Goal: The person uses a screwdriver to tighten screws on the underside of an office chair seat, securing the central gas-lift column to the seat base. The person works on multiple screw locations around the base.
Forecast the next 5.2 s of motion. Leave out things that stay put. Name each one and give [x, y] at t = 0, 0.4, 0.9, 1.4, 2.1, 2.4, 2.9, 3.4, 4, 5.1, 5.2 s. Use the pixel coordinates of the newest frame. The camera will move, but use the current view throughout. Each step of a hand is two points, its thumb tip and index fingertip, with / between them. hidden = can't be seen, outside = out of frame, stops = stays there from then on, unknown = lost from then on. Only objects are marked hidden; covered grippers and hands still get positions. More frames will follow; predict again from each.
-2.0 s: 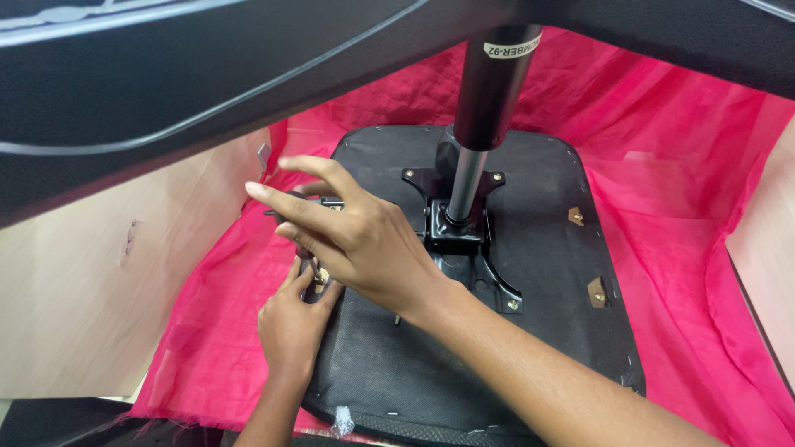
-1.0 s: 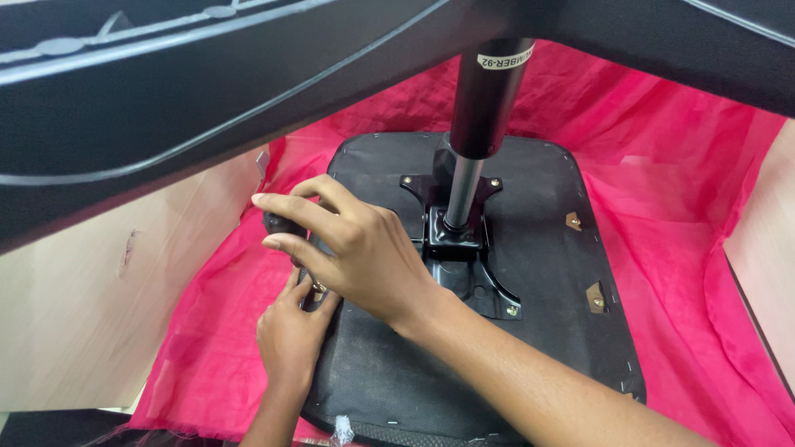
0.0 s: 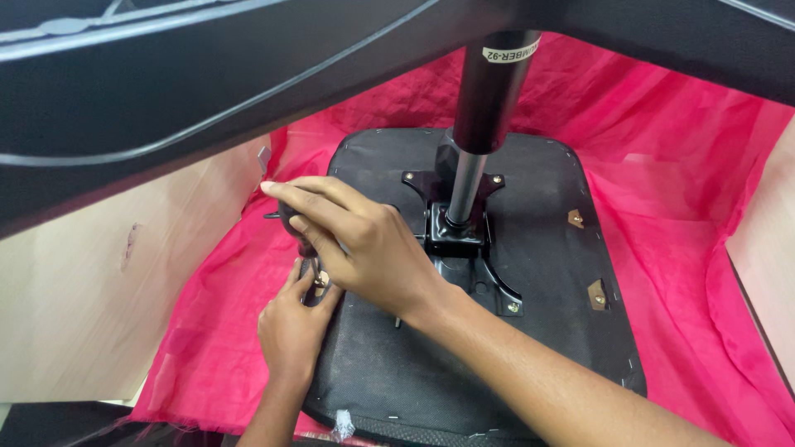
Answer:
right hand: [293, 226]/[269, 185] [283, 223]/[265, 188] [282, 231]/[275, 187] [298, 221]/[275, 181] [281, 225]/[260, 189] [284, 241]/[273, 201] [299, 223]/[272, 184] [288, 228]/[273, 193] [292, 224]/[269, 188] [295, 217]/[277, 189] [296, 222]/[278, 186]

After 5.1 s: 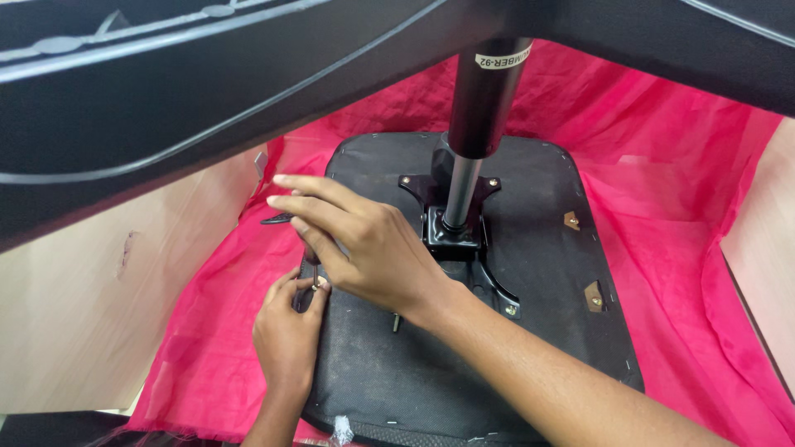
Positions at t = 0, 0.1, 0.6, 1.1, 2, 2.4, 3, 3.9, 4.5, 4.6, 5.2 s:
black-handled screwdriver: [309, 252] [309, 251] [299, 252] [293, 243] [298, 243] [303, 244] [303, 253] [296, 247] [303, 242] stops
right hand: [291, 226]/[273, 199] [292, 231]/[274, 195] [278, 235]/[250, 193] [276, 246]/[262, 199] [289, 222]/[260, 183] [290, 224]/[266, 186] [277, 227]/[263, 194] [277, 235]/[262, 191] [289, 224]/[271, 183] [288, 227]/[269, 183] [289, 216]/[279, 171]

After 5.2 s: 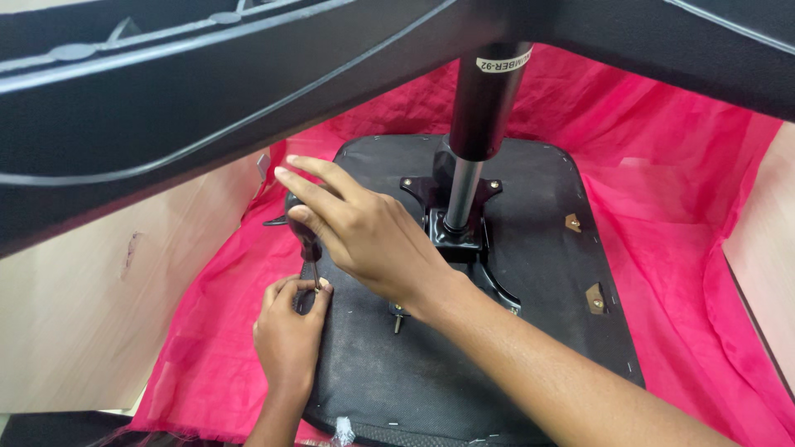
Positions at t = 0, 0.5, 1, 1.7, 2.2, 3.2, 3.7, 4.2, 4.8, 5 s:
left hand: [327, 286]/[310, 287] [327, 285]/[310, 286] [328, 286]/[312, 287] [320, 287]/[311, 284] [323, 286]/[312, 277] [314, 281]/[314, 268] [316, 272]/[306, 272] [323, 272]/[310, 263] [319, 274]/[313, 268] [335, 286]/[282, 263]
right hand: [294, 217]/[283, 171] [284, 224]/[270, 185] [309, 219]/[265, 186] [290, 226]/[290, 184] [289, 234]/[287, 199] [286, 241]/[257, 202] [280, 240]/[289, 201] [261, 239]/[290, 203] [285, 238]/[263, 200] [290, 235]/[287, 196]

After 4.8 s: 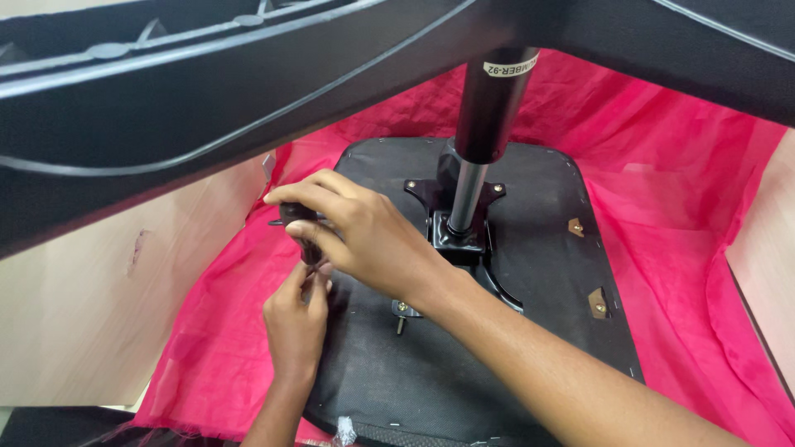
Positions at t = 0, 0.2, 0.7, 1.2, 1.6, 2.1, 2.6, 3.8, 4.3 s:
left hand: [324, 271]/[318, 265] [340, 283]/[287, 259] [347, 281]/[290, 269] [325, 281]/[318, 273] [324, 282]/[309, 266] [321, 270]/[321, 263] [324, 266]/[315, 263] [315, 273]/[315, 258] [323, 263]/[325, 253]
right hand: [292, 233]/[271, 196] [297, 230]/[294, 191] [277, 211]/[263, 176] [290, 219]/[268, 184] [285, 244]/[275, 201] [286, 211]/[273, 177] [283, 214]/[323, 186] [287, 224]/[276, 184] [284, 226]/[271, 180]

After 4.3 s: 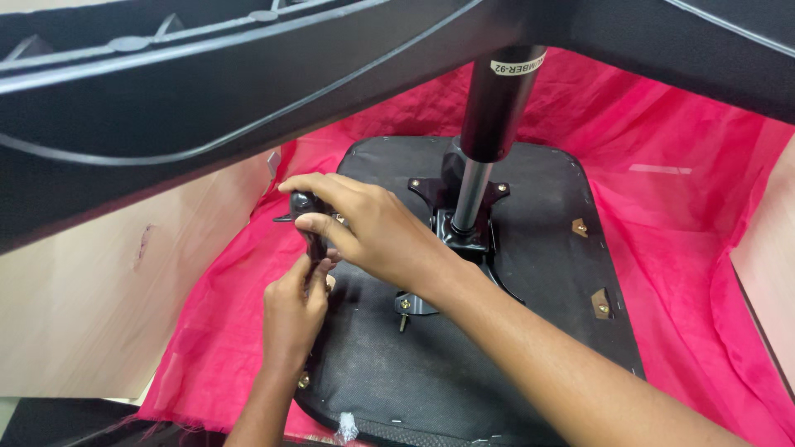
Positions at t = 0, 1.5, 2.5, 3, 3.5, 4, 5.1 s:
left hand: [328, 261]/[329, 251] [336, 276]/[311, 259] [332, 284]/[314, 269] stops
right hand: [292, 222]/[279, 177] [293, 222]/[305, 183] [289, 204]/[271, 174] [289, 214]/[284, 190] [298, 207]/[300, 181] [287, 215]/[295, 178] [290, 221]/[294, 190]

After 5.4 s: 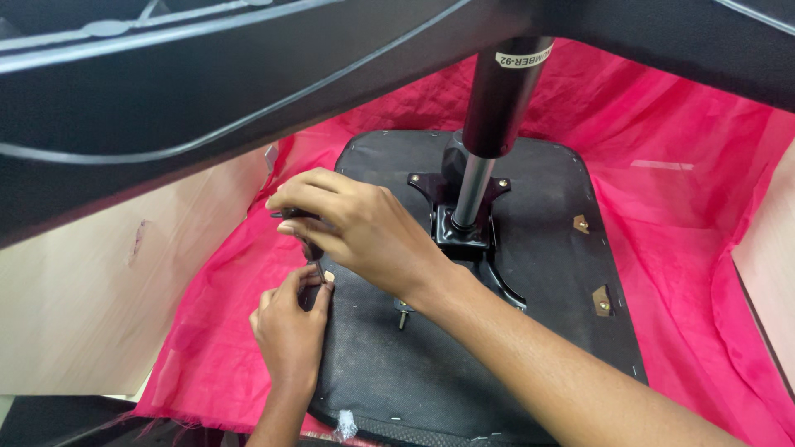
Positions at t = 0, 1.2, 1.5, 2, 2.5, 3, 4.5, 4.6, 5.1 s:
right hand: [281, 231]/[273, 202] [299, 214]/[304, 179] [323, 220]/[275, 183] [294, 225]/[283, 197] [298, 216]/[288, 178] [284, 224]/[329, 198] [288, 226]/[306, 188] [291, 229]/[288, 180] [294, 221]/[278, 184]

